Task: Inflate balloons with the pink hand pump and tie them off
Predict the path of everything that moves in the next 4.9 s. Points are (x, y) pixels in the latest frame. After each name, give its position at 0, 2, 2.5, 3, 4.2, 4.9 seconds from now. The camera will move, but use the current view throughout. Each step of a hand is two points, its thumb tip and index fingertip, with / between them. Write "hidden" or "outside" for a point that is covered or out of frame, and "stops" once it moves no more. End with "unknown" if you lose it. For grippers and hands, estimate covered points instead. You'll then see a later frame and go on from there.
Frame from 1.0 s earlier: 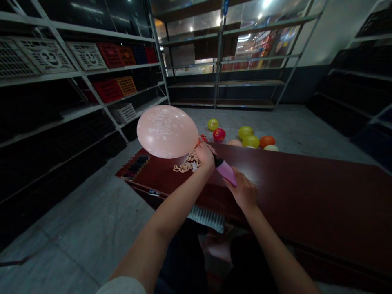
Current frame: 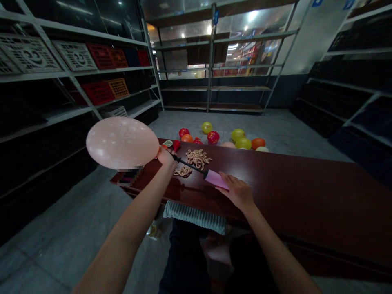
pale pink birthday balloon: hidden hidden (231, 142) (228, 131) stops
small beige balloon clip: hidden hidden hidden hidden (209, 135) (220, 143)
right hand: (218, 186)/(220, 174) (212, 187)/(207, 175) (221, 170)/(216, 155) (222, 157)/(219, 154) (225, 147)/(221, 147) (223, 148)/(220, 149)

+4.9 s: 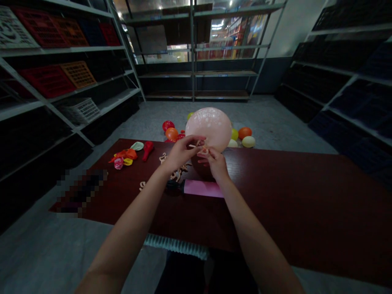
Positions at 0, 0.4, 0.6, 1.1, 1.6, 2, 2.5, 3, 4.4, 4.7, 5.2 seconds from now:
pale pink birthday balloon: (209, 128) (210, 130) (209, 130) (208, 130) (209, 128) (208, 126) (194, 122) (199, 119) (211, 125) (204, 102) (202, 121)
small beige balloon clip: (197, 146) (185, 137) (191, 142) (197, 146) (204, 147) (210, 140) (207, 130) (197, 120) (200, 126) (204, 129) (211, 135)
left hand: (203, 146)/(205, 139) (191, 136)/(190, 139) (192, 136)/(193, 139) (198, 142)/(196, 140) (209, 151)/(214, 140) (211, 139)/(215, 138) (203, 136)/(211, 132) (197, 118)/(199, 118) (202, 123)/(202, 122) (207, 128)/(210, 126) (209, 139)/(214, 137)
right hand: (203, 150)/(199, 150) (203, 150)/(200, 148) (204, 149)/(200, 148) (202, 150)/(198, 149) (206, 149)/(204, 151) (212, 139)/(205, 143) (208, 125)/(208, 132) (214, 117)/(210, 126) (204, 126)/(206, 137) (210, 118)/(212, 131) (211, 127)/(218, 133)

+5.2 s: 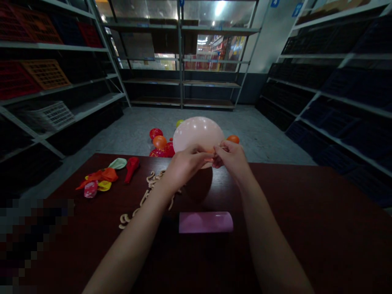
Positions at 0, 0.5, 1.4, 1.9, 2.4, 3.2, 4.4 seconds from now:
pale pink birthday balloon: (198, 137) (192, 143) (203, 135) (211, 143) (208, 143) (212, 142) (197, 134)
small beige balloon clip: (209, 154) (210, 150) (209, 151) (208, 149) (203, 144) stops
left hand: (208, 160)/(214, 156) (208, 151)/(211, 157) (212, 155)/(206, 156) (214, 150)/(208, 150) (206, 142)/(200, 146) (205, 142)/(200, 145) (203, 141)/(202, 139)
right hand: (210, 145)/(218, 151) (212, 144)/(220, 150) (207, 146)/(208, 152) (207, 155)/(207, 160) (204, 152)/(202, 155) (203, 151)/(201, 156) (203, 145)/(202, 145)

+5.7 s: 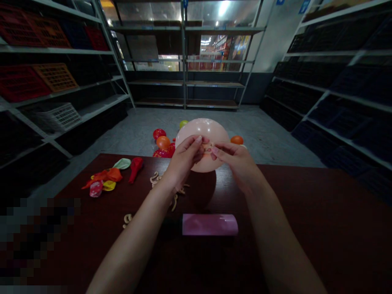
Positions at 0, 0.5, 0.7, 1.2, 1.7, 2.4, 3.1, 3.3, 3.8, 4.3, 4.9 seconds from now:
pale pink birthday balloon: (203, 139) (212, 137) (210, 136) (215, 134) (217, 134) (207, 122) (208, 118) (216, 123) (228, 102) (219, 89) (215, 112)
small beige balloon clip: (207, 149) (213, 145) (212, 146) (210, 149) (209, 150) (210, 142) (199, 141) (195, 142) (193, 141) (201, 142) (202, 143)
left hand: (207, 139)/(207, 142) (215, 152)/(220, 142) (215, 151)/(217, 150) (209, 146)/(209, 151) (210, 149)/(210, 154) (210, 146)/(210, 139) (198, 134)/(197, 141) (192, 131)/(191, 139) (188, 128)/(193, 137) (196, 131)/(197, 141) (200, 134)/(199, 143)
right hand: (210, 147)/(210, 153) (217, 147)/(213, 152) (218, 146)/(214, 153) (216, 149)/(210, 154) (215, 151)/(210, 158) (213, 143)/(210, 143) (203, 145)/(199, 147) (199, 151)/(195, 153) (200, 151)/(199, 152) (207, 143)/(205, 142) (206, 146)/(205, 146)

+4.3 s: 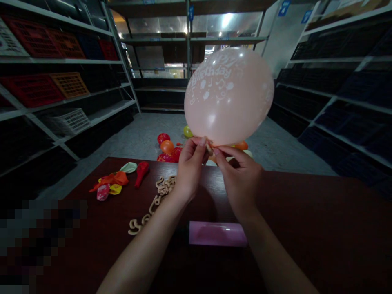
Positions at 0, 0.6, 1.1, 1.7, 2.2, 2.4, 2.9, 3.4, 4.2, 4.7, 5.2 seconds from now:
pale pink birthday balloon: (229, 96) (223, 119) (227, 115) (236, 109) (233, 115) (236, 119) (233, 113) (238, 116) (224, 116) (220, 112) (220, 119)
small beige balloon clip: (209, 148) (210, 149) (214, 151) (211, 149) (211, 150) (211, 150) (212, 150) (210, 149) (207, 148) (208, 148) (197, 146)
left hand: (205, 137)/(205, 146) (208, 140)/(207, 149) (214, 142)/(211, 147) (211, 139)/(208, 146) (211, 139)/(209, 146) (212, 139)/(210, 148) (211, 138)/(209, 146) (208, 137)/(207, 145) (208, 140)/(205, 146) (205, 138)/(202, 147) (193, 134)/(192, 142)
right hand: (216, 149)/(213, 148) (214, 152)/(213, 152) (222, 150)/(221, 151) (219, 153)/(212, 147) (219, 152)/(212, 149) (218, 151)/(214, 153) (222, 150)/(219, 151) (218, 153)/(215, 152) (212, 154)/(210, 151) (217, 153)/(214, 154) (216, 156)/(212, 159)

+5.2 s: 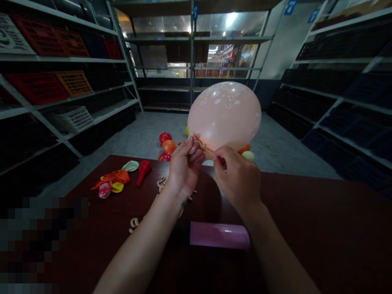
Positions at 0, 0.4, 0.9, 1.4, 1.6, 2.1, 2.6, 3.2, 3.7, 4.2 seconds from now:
pale pink birthday balloon: (224, 118) (223, 122) (226, 121) (227, 113) (226, 121) (226, 151) hidden hidden hidden hidden
pink hand pump: (213, 235) (213, 235) (213, 235) (213, 235) (213, 235) (213, 235) (201, 235) (205, 246) (216, 258) (226, 262)
small beige balloon clip: (200, 145) (198, 144) (201, 144) (205, 141) (209, 142) hidden hidden hidden hidden hidden
yellow uninflated balloon: (117, 187) (117, 187) (117, 187) (117, 187) (117, 187) (117, 187) (117, 187) (129, 186) (142, 185) (203, 207)
left hand: (197, 132)/(195, 141) (191, 134)/(190, 140) (197, 133)/(199, 139) (203, 139)/(200, 145) (210, 138)/(209, 141) (191, 150)/(192, 149) (126, 204)/(130, 199) (119, 189)/(122, 186) (124, 173)/(128, 178) (198, 190)/(192, 194)
right hand: (219, 155)/(215, 158) (218, 157)/(214, 160) (219, 153)/(216, 153) (226, 149)/(222, 147) (239, 145)/(233, 143) (265, 148)/(255, 147) (207, 241)/(212, 220) (206, 237)/(207, 232) (215, 249)/(208, 251) (226, 253)/(209, 243)

